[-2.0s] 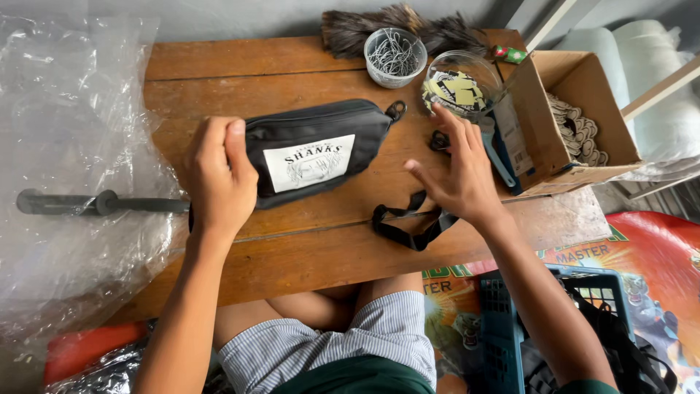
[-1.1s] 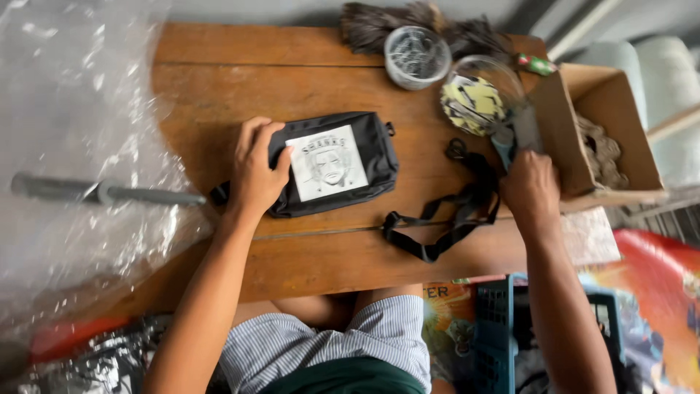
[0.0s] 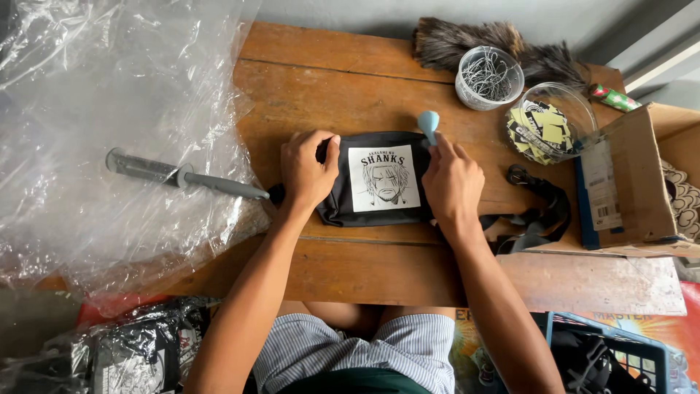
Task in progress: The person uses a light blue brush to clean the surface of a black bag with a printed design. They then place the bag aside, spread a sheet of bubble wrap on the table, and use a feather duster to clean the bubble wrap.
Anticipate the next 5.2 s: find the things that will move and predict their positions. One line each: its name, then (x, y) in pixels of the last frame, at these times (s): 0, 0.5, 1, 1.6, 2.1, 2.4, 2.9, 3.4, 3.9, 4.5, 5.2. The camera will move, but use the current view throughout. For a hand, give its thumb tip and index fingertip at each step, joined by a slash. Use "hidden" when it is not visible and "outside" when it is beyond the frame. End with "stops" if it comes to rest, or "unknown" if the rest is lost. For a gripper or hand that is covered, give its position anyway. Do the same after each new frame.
black bag with white printed design: (378, 178) (382, 175) (386, 174) stops
light blue brush: (431, 131) (440, 137) (456, 142) (464, 152) (382, 164) (375, 196) (385, 153) (386, 168) (383, 161) (377, 162) (408, 141)
left hand: (336, 140)/(335, 140) (333, 141)/(334, 138) (334, 141)/(334, 137) (334, 141)/(335, 135) (330, 138)/(333, 129) (330, 137)/(331, 125) (351, 199)/(319, 212) (340, 194)/(334, 196) (333, 192)/(332, 195) (338, 198)/(333, 200) (344, 203)/(338, 204)
right hand: (435, 151)/(436, 137) (447, 157)/(446, 138) (464, 148)/(457, 144) (472, 149)/(471, 150) (392, 173)/(388, 175) (382, 189)/(375, 190) (404, 165)/(397, 156) (401, 170)/(395, 182) (394, 168)/(394, 165) (379, 168)/(385, 165) (408, 153)/(422, 151)

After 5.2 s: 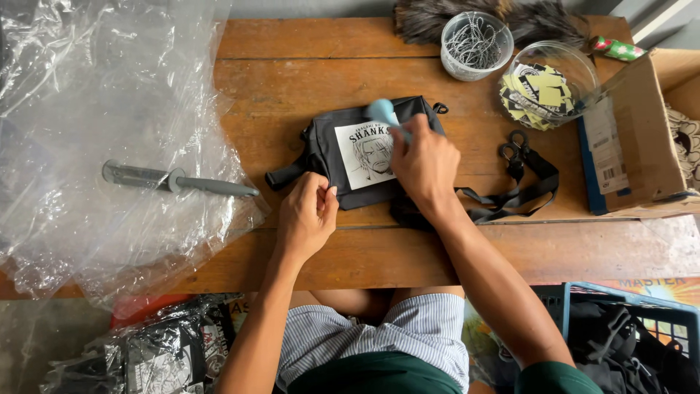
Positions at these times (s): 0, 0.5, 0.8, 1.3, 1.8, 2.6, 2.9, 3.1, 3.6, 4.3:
black bag with white printed design: (372, 152) (379, 152) (378, 154) (378, 151) (380, 149) (381, 148) (384, 151) (381, 152) (381, 153) (389, 150)
light blue brush: (392, 121) (433, 116) (422, 124) (432, 116) (388, 162) (349, 158) (358, 138) (380, 120) (410, 118) (475, 158)
right hand: (394, 134)/(409, 130) (435, 128)/(449, 126) (422, 137)/(435, 133) (435, 124)/(447, 125) (395, 161)/(398, 157) (357, 159)/(364, 155) (366, 143)/(372, 139) (386, 127)/(399, 125) (414, 128)/(430, 125) (478, 165)/(490, 163)

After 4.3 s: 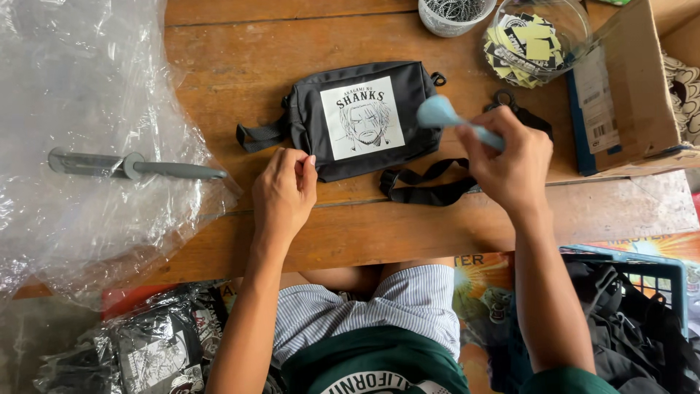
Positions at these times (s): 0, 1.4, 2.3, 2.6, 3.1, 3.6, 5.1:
black bag with white printed design: (364, 119) (362, 119) (358, 120) (357, 121) (357, 120) (369, 109) (395, 91)
light blue brush: (457, 123) (461, 112) (414, 77) (404, 83) (408, 84) (448, 63) (516, 83)
left hand: (311, 157)/(305, 165) (310, 160)/(308, 163) (312, 160)/(308, 160) (309, 160)/(308, 163) (320, 161)/(304, 152) (384, 166)/(371, 135) (409, 167)/(388, 135)
right hand: (461, 129)/(474, 127) (467, 118)/(470, 110) (413, 92)/(417, 75) (410, 101)/(409, 84) (412, 96)/(415, 82) (465, 88)/(462, 93) (442, 103)/(476, 111)

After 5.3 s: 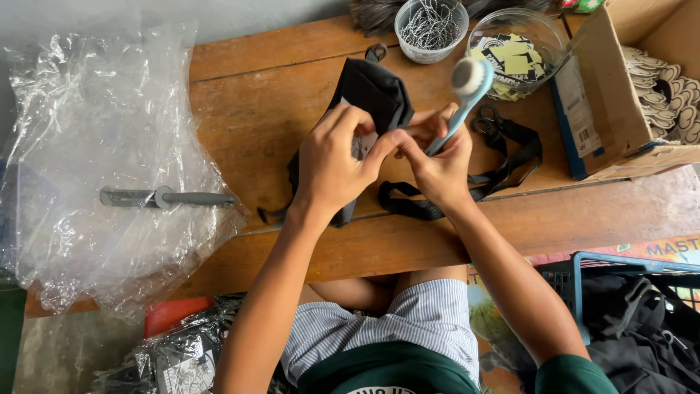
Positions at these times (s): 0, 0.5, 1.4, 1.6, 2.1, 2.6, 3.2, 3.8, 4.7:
black bag with white printed design: (361, 118) (355, 151) (348, 135) (356, 118) (356, 119) (343, 119) (366, 118) (352, 123) (333, 140)
light blue brush: (464, 105) (453, 107) (440, 110) (358, 168) (375, 132) (401, 105) (371, 147) (410, 103) (381, 124)
left hand: (403, 139)/(371, 133) (352, 112)/(301, 100) (301, 154)/(305, 158) (312, 138)/(314, 141) (316, 147)/(315, 156) (308, 147)/(307, 156) (325, 145)/(319, 149) (320, 156)/(317, 165) (327, 198)/(326, 188)
right hand: (393, 134)/(432, 133) (393, 132)/(429, 137) (388, 131)/(416, 136) (377, 166)/(381, 178) (382, 146)/(395, 158) (409, 119)/(416, 131) (387, 156)/(394, 167) (421, 117)/(426, 133) (373, 147)/(394, 149)

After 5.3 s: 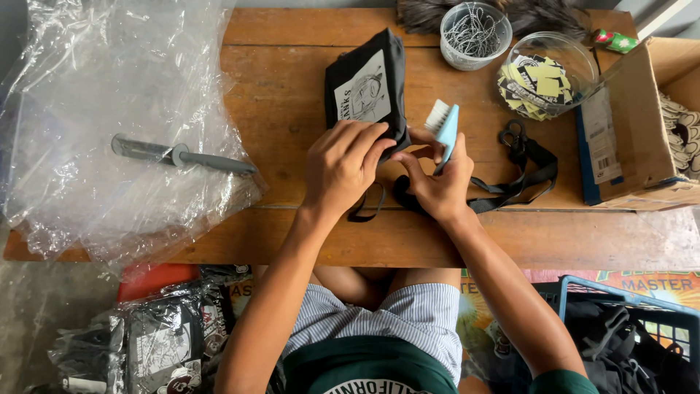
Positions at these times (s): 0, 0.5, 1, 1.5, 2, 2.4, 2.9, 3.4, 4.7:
black bag with white printed design: (367, 96) (369, 108) (381, 102) (353, 109) (334, 96) (339, 103) (348, 103) (335, 103) (363, 119)
light blue brush: (446, 134) (469, 127) (486, 126) (458, 105) (430, 122) (434, 123) (402, 147) (411, 131) (447, 73)
left hand: (393, 139)/(388, 128) (388, 153)/(368, 136) (362, 170)/(361, 155) (351, 155)/(347, 146) (339, 142)/(336, 132) (340, 149)/(337, 141) (343, 148)/(341, 141) (334, 148)/(332, 142) (265, 89)/(303, 88)
right hand: (397, 149)/(433, 159) (408, 140)/(437, 149) (428, 131)/(456, 129) (457, 119)/(465, 144) (438, 138)/(439, 156) (439, 137)/(446, 153) (408, 156)/(421, 167) (416, 144)/(425, 156) (399, 118)/(444, 101)

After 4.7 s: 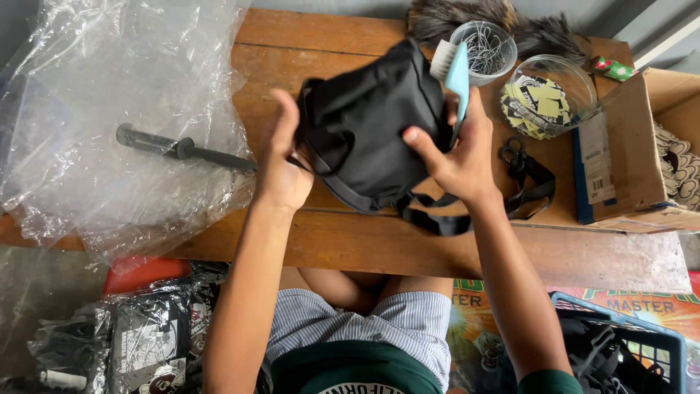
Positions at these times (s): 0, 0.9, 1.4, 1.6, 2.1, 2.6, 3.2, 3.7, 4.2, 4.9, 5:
black bag with white printed design: (374, 126) (398, 99) (397, 91) (387, 110) (392, 128) (390, 143) (393, 138) (386, 141) (383, 143) (330, 86) (321, 88)
light blue brush: (458, 88) (479, 85) (476, 88) (461, 90) (372, 132) (398, 112) (372, 139) (385, 110) (406, 99) (375, 140) (392, 126)
left hand: (282, 90)/(318, 92) (360, 140)/(335, 129) (336, 136)/(335, 135) (328, 135)/(333, 143) (319, 135)/(326, 144) (326, 142)/(334, 150) (323, 145)/(332, 151) (325, 144)/(332, 153) (322, 144)/(331, 153) (339, 149)/(318, 150) (341, 147)/(323, 148)
right hand: (409, 127)/(452, 114) (453, 95)/(458, 110) (444, 98)/(456, 111) (429, 102)/(444, 115) (375, 134)/(395, 145) (403, 111)/(417, 126) (375, 136)/(386, 141) (391, 115)/(391, 114) (414, 105)/(412, 100) (384, 143)/(383, 136) (402, 134)/(400, 124)

